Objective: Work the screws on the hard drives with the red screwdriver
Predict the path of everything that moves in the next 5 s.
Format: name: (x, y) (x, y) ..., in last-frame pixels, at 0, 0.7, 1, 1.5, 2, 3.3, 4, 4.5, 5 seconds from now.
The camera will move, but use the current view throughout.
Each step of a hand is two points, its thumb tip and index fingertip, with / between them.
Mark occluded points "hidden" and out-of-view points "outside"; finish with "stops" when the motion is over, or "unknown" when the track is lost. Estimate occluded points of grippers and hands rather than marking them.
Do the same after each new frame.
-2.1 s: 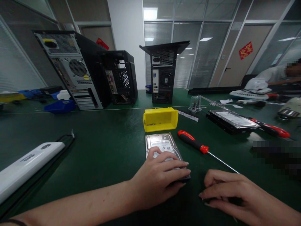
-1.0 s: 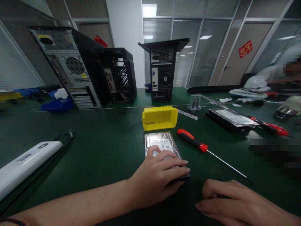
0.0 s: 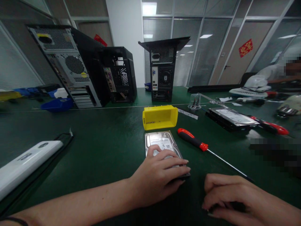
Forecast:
red and black screwdriver: (201, 145) (201, 145) (201, 145) (201, 145) (201, 145) (192, 109) (193, 104) (193, 105) (189, 108)
small metal screw: (208, 212) (205, 204) (198, 182) (187, 173) hidden hidden hidden hidden hidden
right hand: (213, 216)/(204, 218) (208, 202)/(207, 212) (208, 187)/(196, 187) (199, 174)/(189, 175) (204, 177)/(189, 175) (191, 105)/(186, 98) (192, 101)/(190, 97) (192, 102)/(191, 98) (188, 104)/(185, 97)

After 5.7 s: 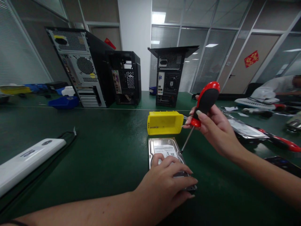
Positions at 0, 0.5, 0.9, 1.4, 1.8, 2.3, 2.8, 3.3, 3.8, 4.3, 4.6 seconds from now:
right hand: (199, 114)/(196, 106) (194, 117)/(196, 103) (195, 119)/(197, 102) (195, 119)/(198, 101) (195, 120)/(198, 104) (194, 121)/(198, 104) (192, 123)/(198, 106) (191, 121)/(194, 108) (196, 117)/(191, 99) (189, 120)/(194, 112) (196, 114)/(190, 101)

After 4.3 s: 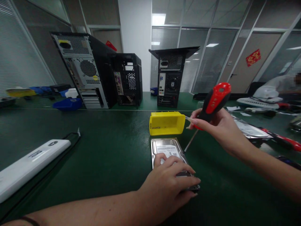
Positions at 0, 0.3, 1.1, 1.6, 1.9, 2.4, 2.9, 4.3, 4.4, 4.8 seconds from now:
red and black screwdriver: (204, 117) (203, 117) (201, 117) (200, 117) (199, 116) (202, 116) (198, 116) (215, 111) (216, 113) (212, 127)
right hand: (191, 120)/(196, 113) (198, 114)/(192, 101) (197, 115)/(191, 108) (192, 120)/(190, 111) (199, 116)/(189, 108) (194, 119)/(194, 109) (196, 117)/(190, 106) (205, 110)/(205, 103) (208, 112)/(205, 104) (203, 136)/(197, 120)

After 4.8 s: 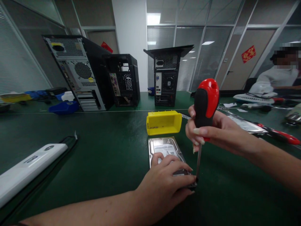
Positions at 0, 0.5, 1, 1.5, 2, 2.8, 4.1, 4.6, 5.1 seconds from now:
red and black screwdriver: (203, 124) (200, 128) (201, 128) (201, 128) (201, 128) (201, 129) (204, 131) stops
right hand: (194, 133)/(189, 118) (193, 138)/(187, 122) (195, 141)/(187, 124) (196, 142)/(187, 125) (196, 143)/(186, 124) (194, 145)/(187, 125) (195, 146)/(190, 128) (195, 146)/(191, 129) (197, 147)/(193, 129)

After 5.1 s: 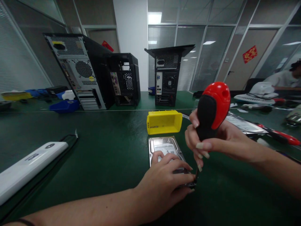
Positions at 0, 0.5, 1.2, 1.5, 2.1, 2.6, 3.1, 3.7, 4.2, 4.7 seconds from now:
red and black screwdriver: (206, 131) (209, 130) (213, 131) (214, 131) (214, 131) (215, 131) (214, 132) stops
right hand: (198, 146)/(194, 128) (207, 143)/(198, 126) (234, 111)/(197, 121) (233, 115)/(201, 121) (231, 110)/(203, 120) (235, 113)/(204, 120) (237, 112)/(205, 120) (242, 114)/(207, 121) (248, 116)/(209, 121) (239, 117)/(206, 120)

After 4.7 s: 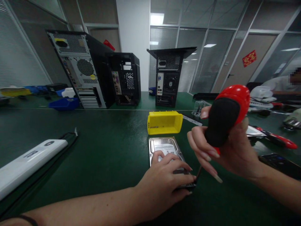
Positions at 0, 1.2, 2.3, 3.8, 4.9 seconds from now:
red and black screwdriver: (217, 134) (218, 134) (219, 136) (226, 140) (223, 136)
right hand: (242, 118)/(210, 121) (242, 122)/(207, 123) (234, 131)/(200, 124) (239, 139)/(207, 130) (222, 137)/(214, 134)

